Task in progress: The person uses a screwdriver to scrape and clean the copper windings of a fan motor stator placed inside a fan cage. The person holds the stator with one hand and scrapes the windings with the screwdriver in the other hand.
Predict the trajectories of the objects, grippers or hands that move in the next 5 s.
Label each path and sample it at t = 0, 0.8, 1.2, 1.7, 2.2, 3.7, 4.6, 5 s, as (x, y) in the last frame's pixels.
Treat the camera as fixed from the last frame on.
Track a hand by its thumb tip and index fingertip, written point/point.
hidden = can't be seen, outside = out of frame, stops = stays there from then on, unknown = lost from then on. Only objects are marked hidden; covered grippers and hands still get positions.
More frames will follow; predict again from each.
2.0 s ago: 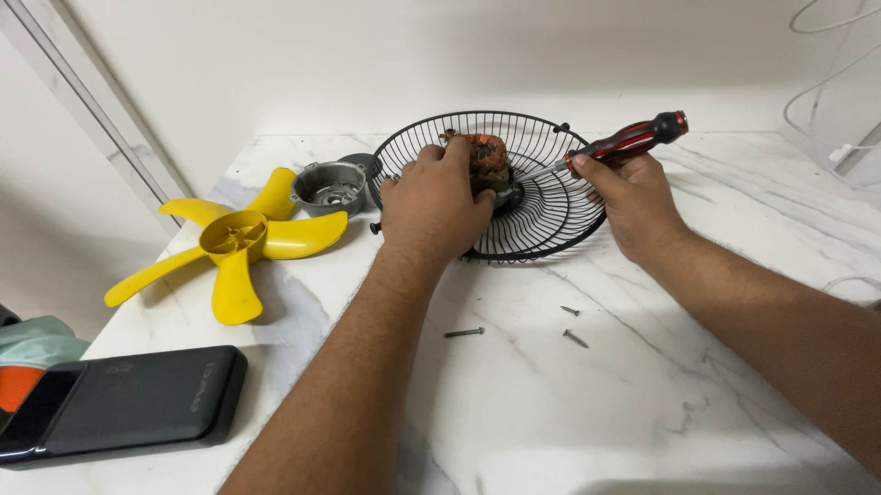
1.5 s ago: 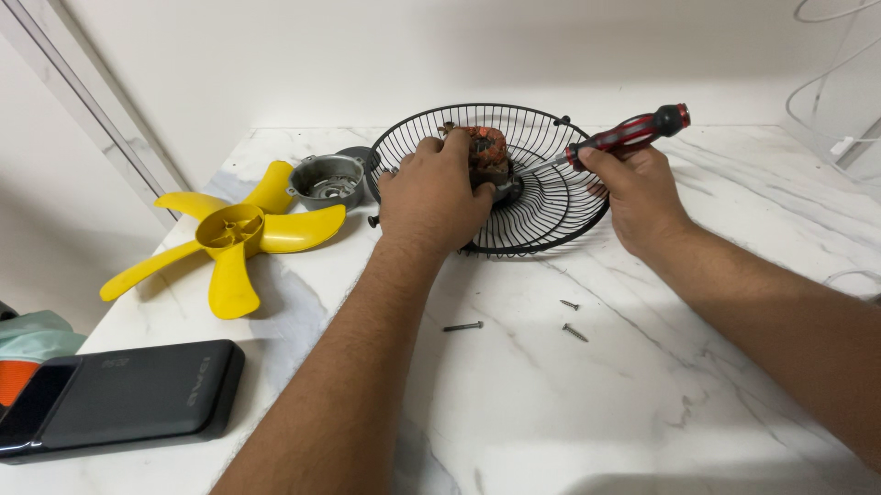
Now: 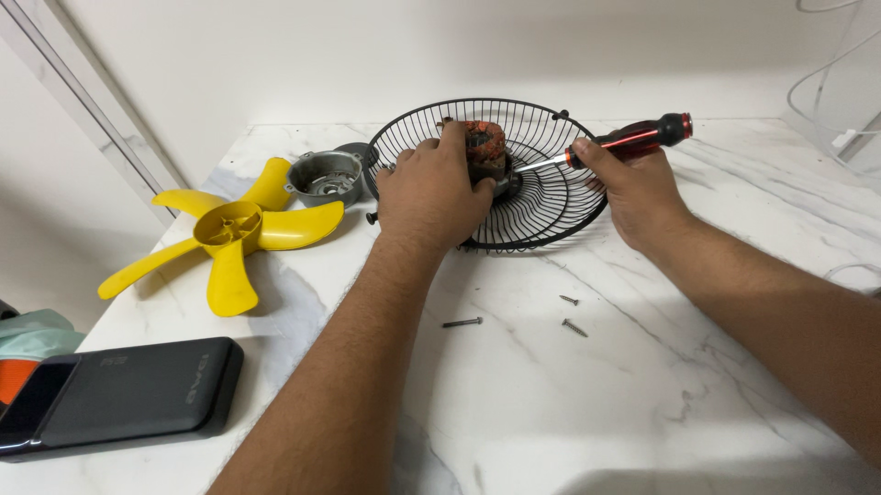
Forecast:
right hand: (580, 146)/(590, 153) (584, 140)/(584, 150) (592, 131)/(589, 150) (595, 138)/(585, 139) (594, 129)/(588, 141) (595, 143)/(589, 143) (585, 140)/(574, 154) (585, 142)/(577, 148)

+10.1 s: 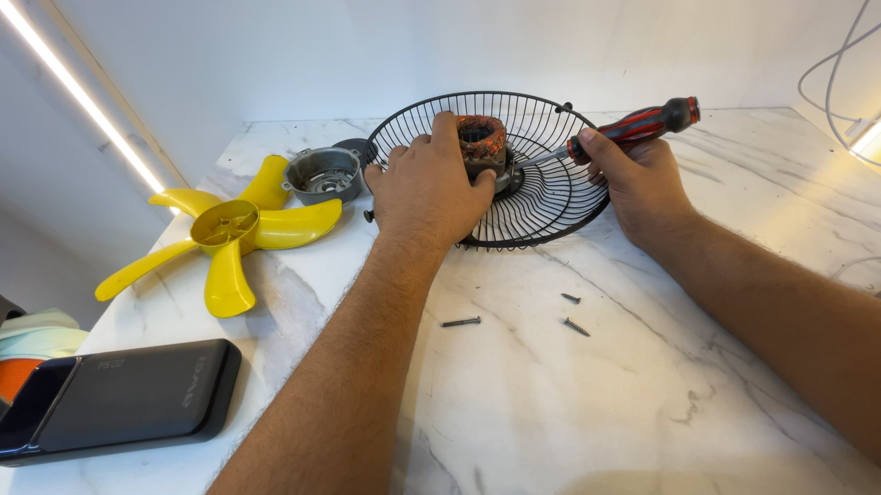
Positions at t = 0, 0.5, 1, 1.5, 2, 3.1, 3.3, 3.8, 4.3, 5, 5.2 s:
left hand: (486, 182)/(446, 131) (486, 183)/(448, 133) (488, 182)/(449, 131) (488, 183)/(449, 134) (490, 185)/(451, 135) (489, 185)/(452, 134) (490, 185)/(453, 136) (491, 187)/(453, 143) (495, 186)/(460, 134) stops
right hand: (589, 135)/(580, 154) (592, 137)/(585, 149) (595, 129)/(584, 148) (621, 122)/(594, 138) (600, 129)/(584, 145) (599, 130)/(582, 149) (593, 132)/(580, 147) (583, 150)/(582, 142) (599, 159)/(597, 139) (597, 145)/(593, 161) (603, 147)/(595, 154)

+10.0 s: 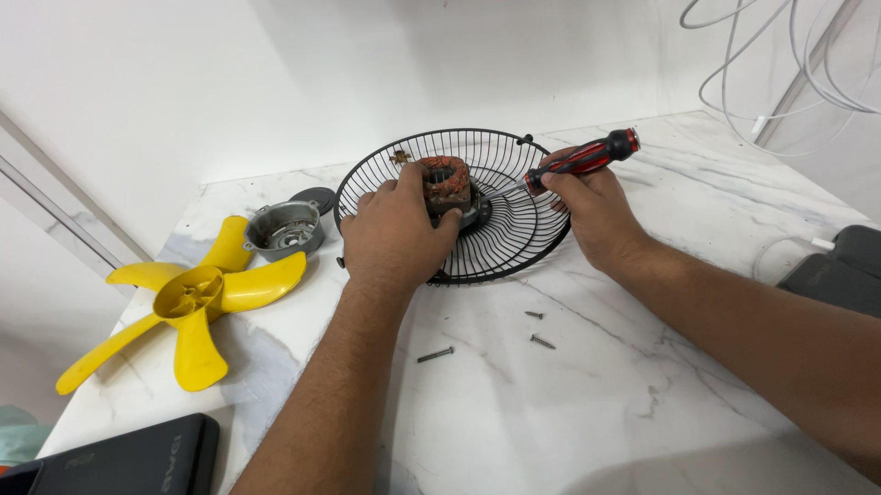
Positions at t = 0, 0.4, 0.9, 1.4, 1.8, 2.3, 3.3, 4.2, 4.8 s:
right hand: (549, 178)/(539, 169) (545, 170)/(542, 187) (551, 162)/(546, 185) (553, 161)/(543, 180) (552, 172)/(540, 177) (553, 172)/(541, 178) (551, 165)/(543, 185) (555, 156)/(554, 190) (554, 169)/(550, 171)

